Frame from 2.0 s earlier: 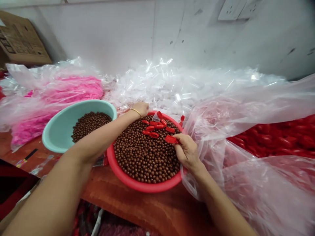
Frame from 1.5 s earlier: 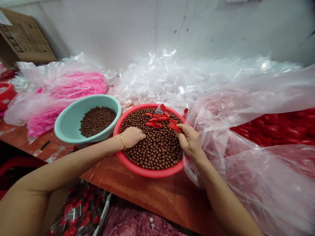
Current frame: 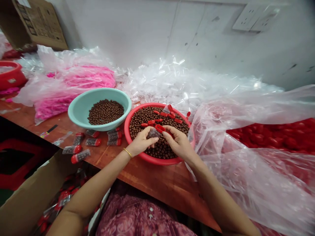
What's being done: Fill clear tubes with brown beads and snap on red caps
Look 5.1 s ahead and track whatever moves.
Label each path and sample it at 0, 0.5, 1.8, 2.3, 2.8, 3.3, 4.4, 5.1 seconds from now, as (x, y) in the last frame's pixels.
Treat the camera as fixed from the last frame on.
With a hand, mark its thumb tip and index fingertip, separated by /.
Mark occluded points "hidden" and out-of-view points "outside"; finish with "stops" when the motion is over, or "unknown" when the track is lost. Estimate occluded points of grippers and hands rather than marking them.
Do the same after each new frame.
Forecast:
clear plastic tube: (154, 134) (153, 132) (149, 134) (156, 142) (155, 148) hidden hidden hidden
red flip cap: (160, 129) (163, 129) (153, 131) (162, 141) (160, 148) hidden hidden hidden
clear plastic tube: (166, 109) (166, 109) (166, 109) (166, 109) (166, 109) (166, 109) (166, 123) (162, 126)
left hand: (160, 139)/(158, 134) (158, 135)/(156, 133) (154, 139)/(153, 136) (158, 148)/(156, 146) (158, 153)/(156, 151) (83, 184)/(86, 179) (164, 123)/(163, 122) (144, 139)/(142, 143)
right hand: (163, 132)/(158, 129) (168, 133)/(165, 127) (158, 139)/(153, 127) (166, 130)/(155, 125) (158, 129)/(147, 120) (173, 110)/(169, 106) (173, 123)/(173, 122) (174, 122)/(172, 120)

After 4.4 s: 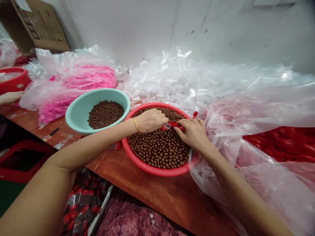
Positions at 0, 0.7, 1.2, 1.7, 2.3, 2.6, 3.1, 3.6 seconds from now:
clear plastic tube: (167, 125) (162, 130) (158, 134) (152, 138) (149, 137) (150, 139) (152, 142) (151, 143)
red flip cap: (173, 124) (171, 122) (175, 120) (164, 126) (164, 130) (155, 131) (157, 130) (160, 129)
left hand: (163, 127)/(163, 125) (141, 146)/(140, 150) (159, 140)/(162, 133) (155, 146)/(155, 139) (155, 146)/(154, 136) (156, 146)/(157, 138) (157, 150)/(158, 141) (156, 149)/(156, 143)
right hand: (175, 126)/(175, 124) (175, 126)/(174, 123) (179, 123)/(175, 125) (167, 131)/(170, 133) (162, 135)/(164, 138) (154, 138)/(153, 135) (152, 139)/(152, 135) (160, 137)/(159, 136)

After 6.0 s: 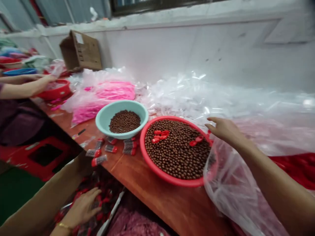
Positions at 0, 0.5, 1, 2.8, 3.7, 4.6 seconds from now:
handful of clear tubes: hidden hidden (188, 117) (170, 130) stops
left hand: (103, 196)/(102, 192) (171, 112)/(167, 108) (185, 117)/(188, 108) (161, 145)/(160, 141) (163, 159)/(158, 153) (166, 162)/(161, 152)
right hand: (204, 123)/(206, 119) (199, 128)/(204, 112) (193, 120)/(197, 111) (202, 145)/(196, 144) (205, 145)/(200, 143) (171, 160)/(170, 152)

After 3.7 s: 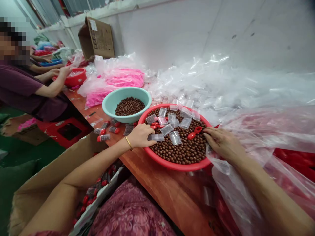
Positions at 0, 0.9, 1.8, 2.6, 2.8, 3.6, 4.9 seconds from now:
clear plastic tube: (157, 137) (161, 138) (164, 142) (167, 128) (165, 131) (166, 137) (167, 145)
red flip cap: (195, 132) hidden (193, 124) (191, 142) (195, 134) (180, 129) (174, 143)
left hand: (156, 142)/(153, 136) (158, 143)/(156, 135) (161, 141)/(159, 142) (169, 133)/(171, 127) (166, 133)/(168, 131) (163, 137)/(166, 137) (166, 151)/(166, 148)
right hand: (204, 134)/(200, 131) (163, 142)/(164, 136) (191, 126)/(189, 124) (197, 144)/(193, 141) (196, 138)/(192, 138) (174, 132)/(173, 129) (173, 123)/(165, 121)

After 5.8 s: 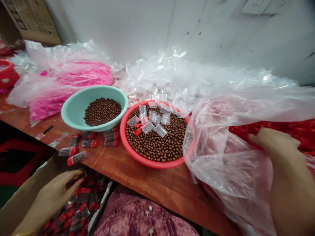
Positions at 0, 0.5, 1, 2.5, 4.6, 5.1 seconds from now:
clear plastic tube: (160, 130) (162, 130) (161, 135) (156, 136) (153, 150) (150, 145)
handful of red caps: hidden hidden (247, 131) hidden (173, 121) (173, 121)
left hand: (79, 180)/(83, 177) (158, 134)/(159, 133) (164, 133)/(153, 132) (159, 142)/(159, 135) (159, 163)/(156, 152) (154, 154)/(155, 149)

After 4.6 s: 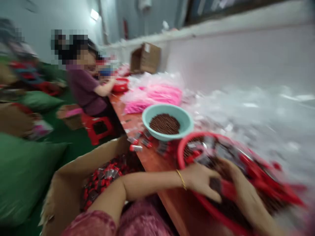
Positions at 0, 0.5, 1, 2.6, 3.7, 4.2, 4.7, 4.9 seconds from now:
clear plastic tube: (216, 186) (213, 179) (215, 188) hidden hidden hidden hidden hidden
red flip cap: (228, 190) (225, 183) (223, 190) hidden hidden hidden hidden hidden
clear plastic tube: hidden (205, 158) (205, 158) (205, 158) hidden hidden (216, 166) (223, 166)
left hand: (221, 207)/(218, 191) (217, 192)/(218, 187) (217, 194)/(213, 187) (142, 152)/(143, 149) (212, 178)/(207, 182) (224, 182)/(225, 178) (223, 173)/(219, 166) (227, 170)/(222, 164)
right hand: (228, 167)/(212, 152) (227, 159)/(205, 155) (221, 163)/(207, 163) (265, 190)/(256, 184) (274, 191)/(260, 183) unknown

